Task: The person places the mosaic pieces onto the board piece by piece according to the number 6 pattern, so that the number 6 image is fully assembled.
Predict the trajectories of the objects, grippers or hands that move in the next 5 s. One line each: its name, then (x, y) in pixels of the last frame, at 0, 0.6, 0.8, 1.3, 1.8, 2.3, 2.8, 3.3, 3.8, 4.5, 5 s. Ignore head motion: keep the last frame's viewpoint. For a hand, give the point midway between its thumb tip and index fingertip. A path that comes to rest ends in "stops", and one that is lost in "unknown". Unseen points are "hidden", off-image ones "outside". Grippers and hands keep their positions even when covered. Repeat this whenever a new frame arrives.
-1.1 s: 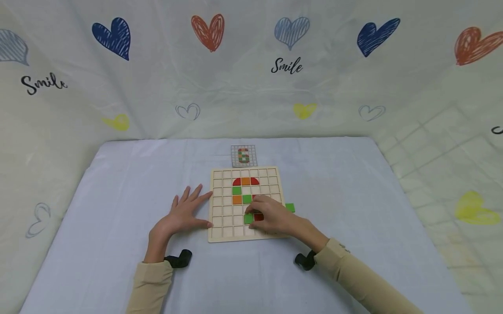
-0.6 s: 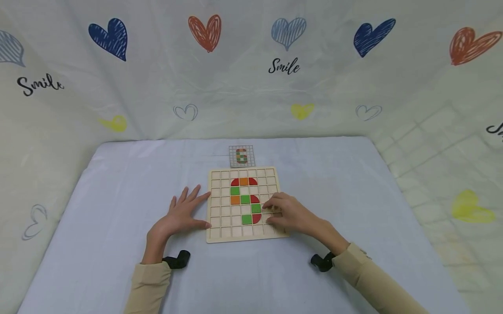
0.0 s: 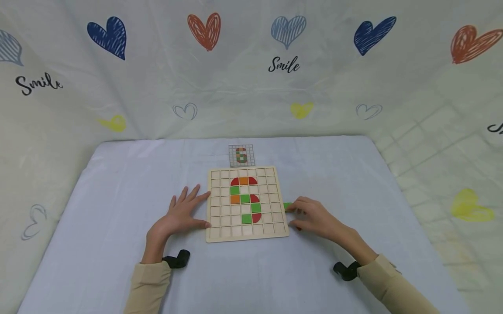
red quarter-circle mosaic piece: hidden (298, 224) (298, 224) (298, 223) (292, 219) (276, 216) (259, 215) (243, 214) (237, 218) stops
right hand: (295, 219) (304, 227) (304, 227) (304, 227) (296, 224) (282, 215) (263, 213) (247, 213) (240, 216) (240, 217) (254, 212)

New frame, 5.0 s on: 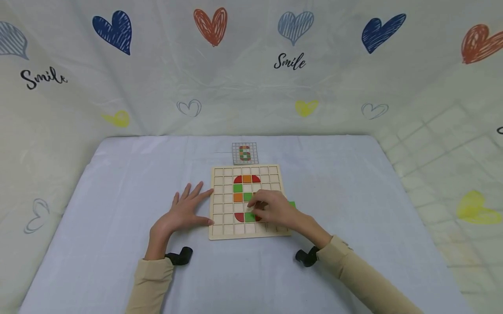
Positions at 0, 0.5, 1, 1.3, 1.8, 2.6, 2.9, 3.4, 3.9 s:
green square mosaic piece: (292, 205) (292, 205) (292, 205) (292, 205) (292, 204) (281, 202) (268, 200) (251, 203) hidden
right hand: (257, 210) (282, 205) (297, 205) (297, 207) (295, 207) (287, 200) (274, 201) (258, 205) unknown

